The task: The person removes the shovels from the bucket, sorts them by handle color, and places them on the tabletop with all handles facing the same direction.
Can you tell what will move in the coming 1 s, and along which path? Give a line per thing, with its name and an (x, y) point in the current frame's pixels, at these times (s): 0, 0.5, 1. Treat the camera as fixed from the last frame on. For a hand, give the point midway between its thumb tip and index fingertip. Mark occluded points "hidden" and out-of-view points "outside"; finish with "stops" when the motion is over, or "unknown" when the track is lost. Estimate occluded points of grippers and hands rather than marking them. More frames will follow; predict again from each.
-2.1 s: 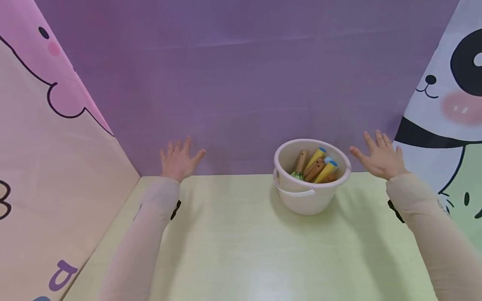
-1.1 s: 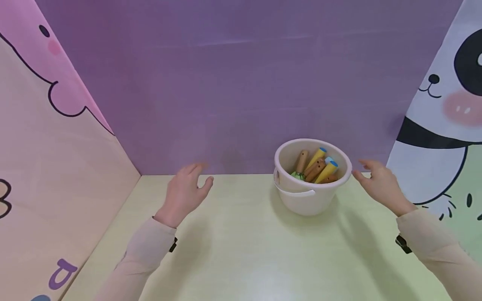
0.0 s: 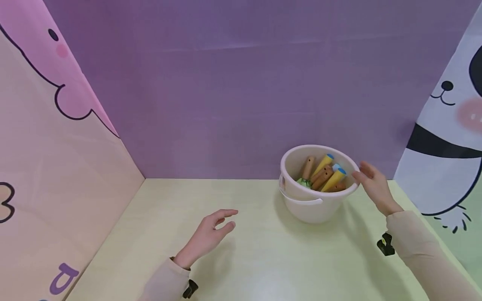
right hand: (347, 165) (338, 164) (336, 167)

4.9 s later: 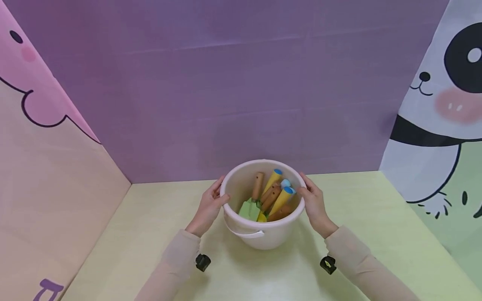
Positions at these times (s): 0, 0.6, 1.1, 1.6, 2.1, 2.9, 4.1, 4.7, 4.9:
right hand: (290, 179) (286, 182) (285, 182) (285, 182) (285, 182) (288, 181) (273, 210) stops

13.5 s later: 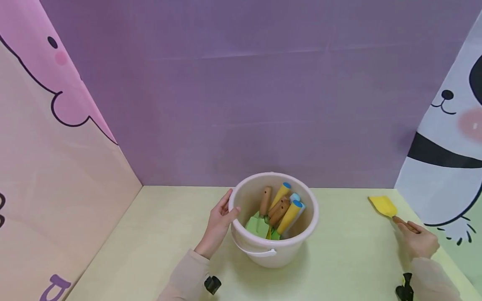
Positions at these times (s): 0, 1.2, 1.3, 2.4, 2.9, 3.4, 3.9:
yellow shovel with wooden handle: (393, 217) (385, 207) stops

